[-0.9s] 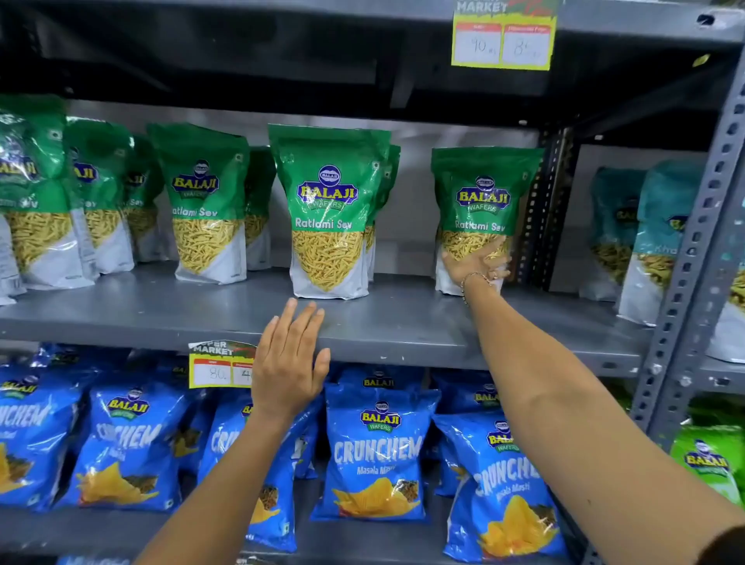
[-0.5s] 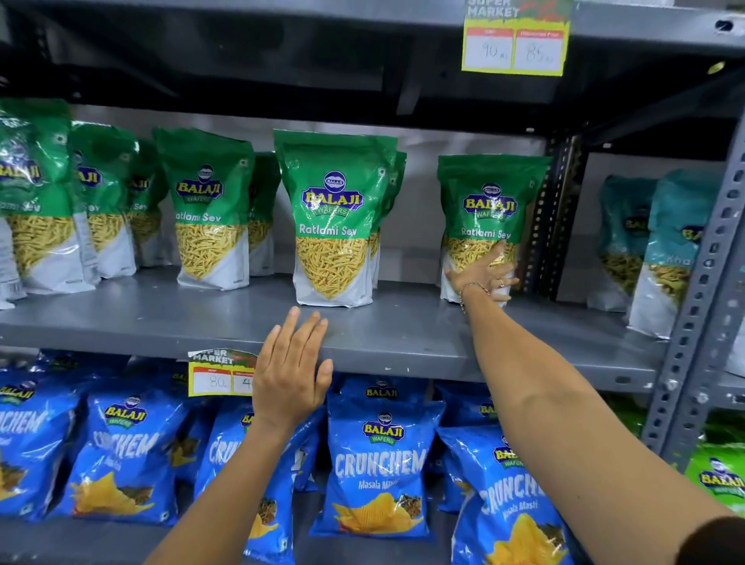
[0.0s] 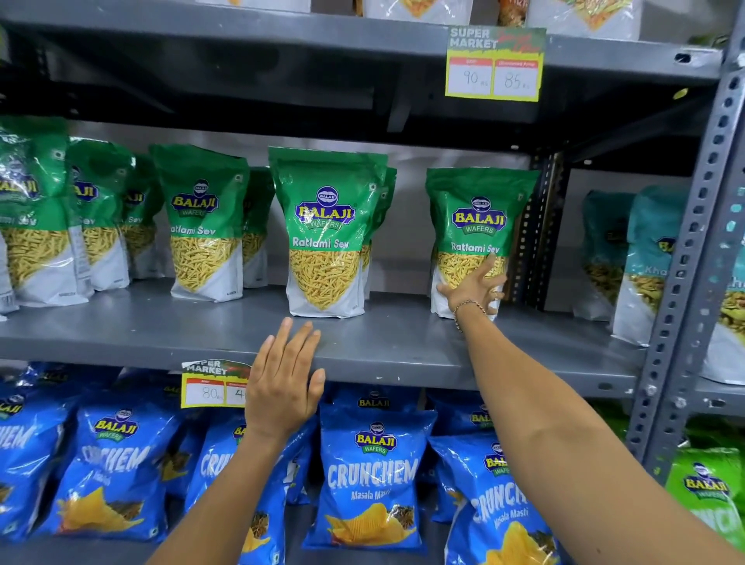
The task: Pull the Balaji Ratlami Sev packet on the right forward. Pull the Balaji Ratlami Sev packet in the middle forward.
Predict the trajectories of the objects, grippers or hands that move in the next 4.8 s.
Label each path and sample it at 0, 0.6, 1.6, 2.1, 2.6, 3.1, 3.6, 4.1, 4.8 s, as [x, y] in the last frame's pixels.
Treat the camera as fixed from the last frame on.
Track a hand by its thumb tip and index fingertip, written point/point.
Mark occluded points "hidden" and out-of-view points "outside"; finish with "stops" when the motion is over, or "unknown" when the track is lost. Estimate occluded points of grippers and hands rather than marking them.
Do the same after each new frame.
green Balaji Ratlami Sev packet: [476, 242] [480, 240] [490, 240] [498, 242] [499, 243] [506, 247] stops
left hand: [316, 356]/[310, 325] [317, 357]/[308, 328] [317, 359]/[307, 331] [317, 361]/[307, 331] [317, 362]/[306, 333] [300, 341]/[293, 315] [164, 338]/[162, 317] stops
right hand: [439, 289]/[491, 257] [439, 294]/[500, 263] [446, 305]/[513, 270] [453, 311]/[526, 273] [455, 314]/[531, 274] [408, 263]/[451, 227] [293, 266]/[348, 249] [281, 271]/[346, 251] [281, 275]/[337, 248]

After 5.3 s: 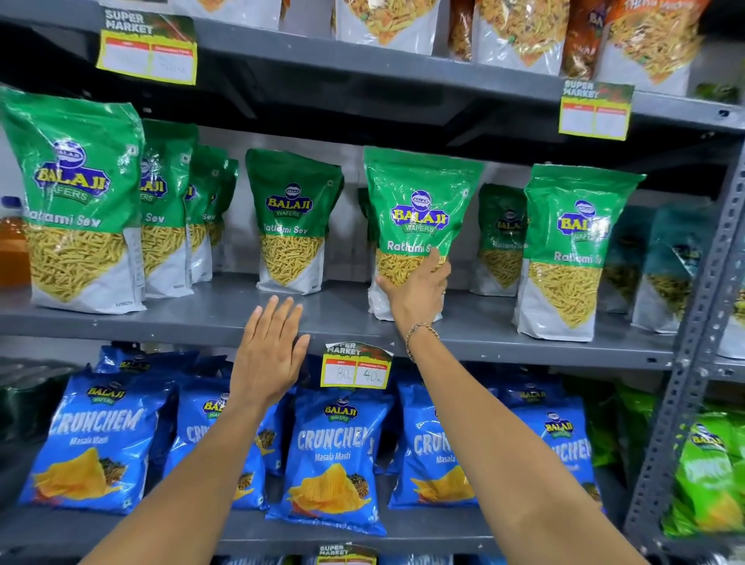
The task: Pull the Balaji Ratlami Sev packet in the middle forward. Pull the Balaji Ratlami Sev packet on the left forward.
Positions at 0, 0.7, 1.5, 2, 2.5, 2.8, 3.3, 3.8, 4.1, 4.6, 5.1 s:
green Balaji Ratlami Sev packet: [292, 221] [292, 221] [292, 221] [292, 221] [294, 219] [296, 220] [293, 220] [288, 220] [280, 218] stops
left hand: [306, 330]/[293, 311] [306, 332]/[292, 311] [253, 326]/[239, 306] [173, 324]/[170, 305] [172, 324]/[170, 293] [170, 323]/[169, 293] [169, 325]/[169, 293] [168, 328]/[168, 299] [170, 322]/[170, 293] [170, 331]/[170, 303] [168, 327]/[169, 304]
right hand: [379, 276]/[433, 251] [379, 282]/[441, 254] [456, 227]/[463, 215] [286, 255]/[298, 244] [253, 266]/[314, 246] [260, 267]/[317, 246] [262, 273]/[314, 244] [254, 280]/[311, 252] [245, 280]/[308, 251] [239, 290]/[306, 254] [233, 292]/[302, 255]

